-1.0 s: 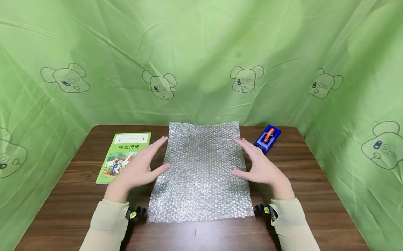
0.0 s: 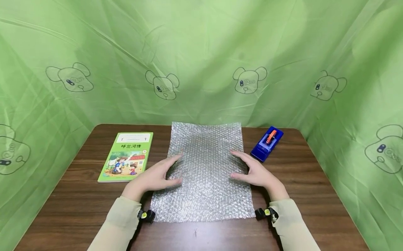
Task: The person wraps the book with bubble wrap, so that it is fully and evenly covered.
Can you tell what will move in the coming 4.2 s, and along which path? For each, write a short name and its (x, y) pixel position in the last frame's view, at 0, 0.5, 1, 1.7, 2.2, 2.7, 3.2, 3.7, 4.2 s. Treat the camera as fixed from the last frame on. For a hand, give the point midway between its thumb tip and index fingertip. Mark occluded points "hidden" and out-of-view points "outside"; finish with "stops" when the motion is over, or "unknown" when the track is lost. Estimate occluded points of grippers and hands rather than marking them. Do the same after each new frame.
clear bubble wrap sheet: (205, 169) (205, 168) (205, 168) (203, 168) (200, 169) (198, 168) stops
left hand: (180, 168) (177, 173) (176, 172) (170, 166) (168, 168) (168, 162) (173, 169) stops
right hand: (231, 165) (230, 169) (229, 169) (227, 170) (222, 177) (217, 181) (215, 183) (217, 182) (226, 166)

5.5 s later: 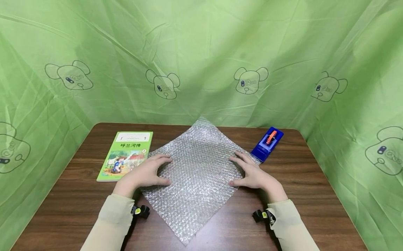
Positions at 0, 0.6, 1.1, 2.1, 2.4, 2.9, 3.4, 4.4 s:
left hand: (170, 172) (170, 171) (169, 170) (120, 142) (113, 147) (115, 153) (117, 155) (112, 149)

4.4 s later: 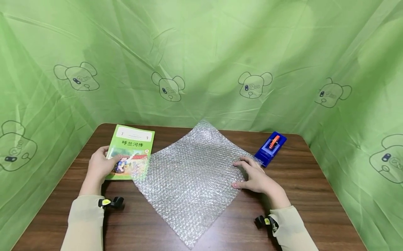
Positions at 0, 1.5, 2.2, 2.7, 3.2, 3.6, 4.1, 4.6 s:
green illustrated book: (129, 152) (108, 130) (147, 129) (178, 140) (197, 157) (201, 168) stops
left hand: (112, 151) (89, 134) (127, 130) (159, 139) (181, 153) (185, 164) (186, 166) (182, 167)

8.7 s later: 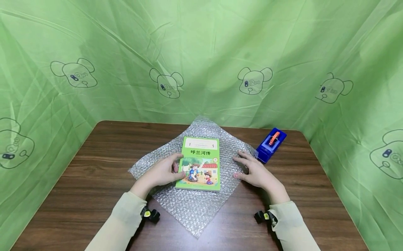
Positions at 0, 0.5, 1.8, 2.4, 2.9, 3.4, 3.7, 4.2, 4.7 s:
left hand: (183, 167) (184, 169) (183, 172) (181, 169) (188, 174) stops
right hand: (233, 167) (232, 169) (214, 201) (216, 189) (217, 186) (217, 185) stops

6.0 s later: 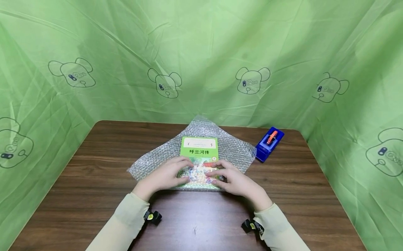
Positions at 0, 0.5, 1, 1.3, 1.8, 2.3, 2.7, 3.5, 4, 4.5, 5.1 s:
left hand: (190, 174) (190, 175) (190, 175) (190, 175) (187, 149) (180, 126) (179, 126) (191, 127) (194, 133) (193, 142) (192, 145)

